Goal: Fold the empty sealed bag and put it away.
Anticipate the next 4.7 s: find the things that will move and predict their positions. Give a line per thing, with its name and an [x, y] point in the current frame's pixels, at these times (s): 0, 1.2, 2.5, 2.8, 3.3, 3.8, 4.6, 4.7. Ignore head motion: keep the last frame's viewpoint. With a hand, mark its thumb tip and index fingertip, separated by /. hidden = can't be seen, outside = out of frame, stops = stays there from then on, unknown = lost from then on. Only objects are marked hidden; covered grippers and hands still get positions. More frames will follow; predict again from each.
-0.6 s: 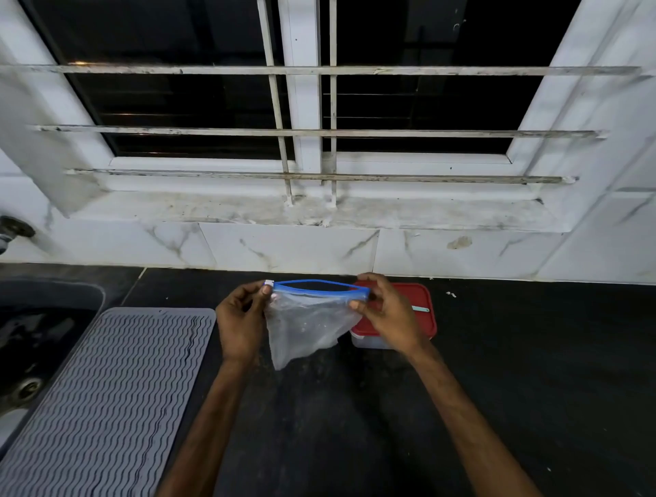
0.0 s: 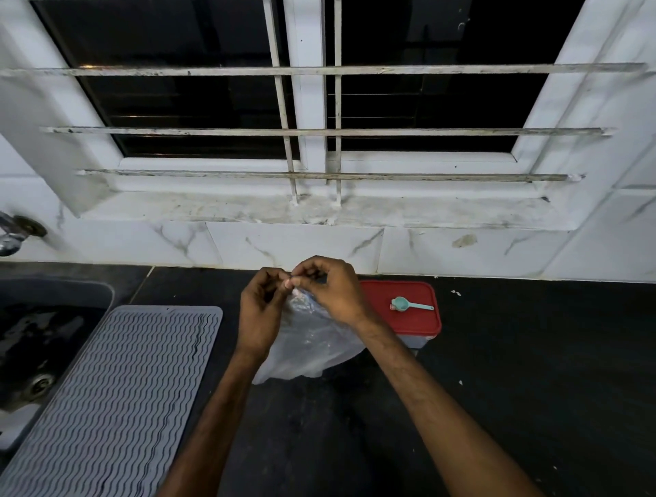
clear plastic zip bag with blue seal: [308, 338] [271, 314] [314, 360] [315, 357] [317, 328] [305, 321] [334, 345] [320, 325]
left hand: [292, 281]/[292, 281] [202, 299]/[200, 296] [307, 314]/[309, 318] [297, 305]/[293, 327] [274, 320]/[280, 332] [273, 311]/[276, 308] [311, 338]/[312, 292] [304, 330]/[305, 314]
right hand: [291, 282]/[294, 276] [323, 325]/[325, 316] [341, 297]/[341, 298] [353, 283]/[351, 290] [356, 303]/[348, 309] [336, 318]/[354, 276] [325, 318]/[297, 299] [324, 309]/[295, 288]

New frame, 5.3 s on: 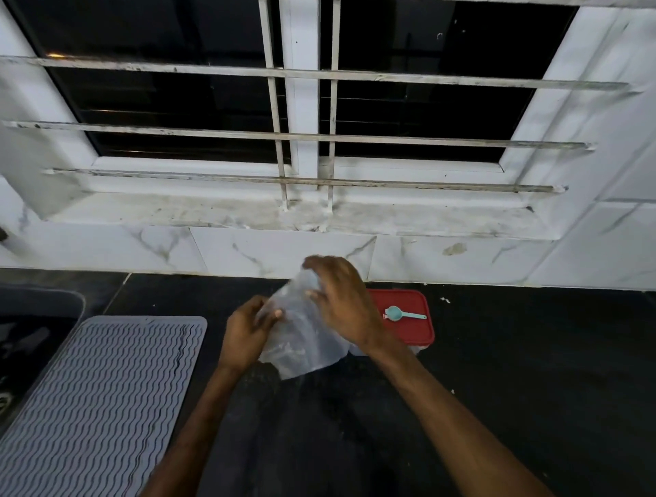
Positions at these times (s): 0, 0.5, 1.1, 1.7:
clear plastic zip bag with blue seal: [302, 330] [291, 342] [296, 344] [304, 326]
left hand: [282, 309]/[277, 312] [272, 330]/[264, 325] [299, 362]/[296, 334] [300, 330]/[289, 312]
right hand: [310, 291]/[307, 266] [295, 352]/[308, 315] [297, 366]/[298, 329] [301, 323]/[315, 306]

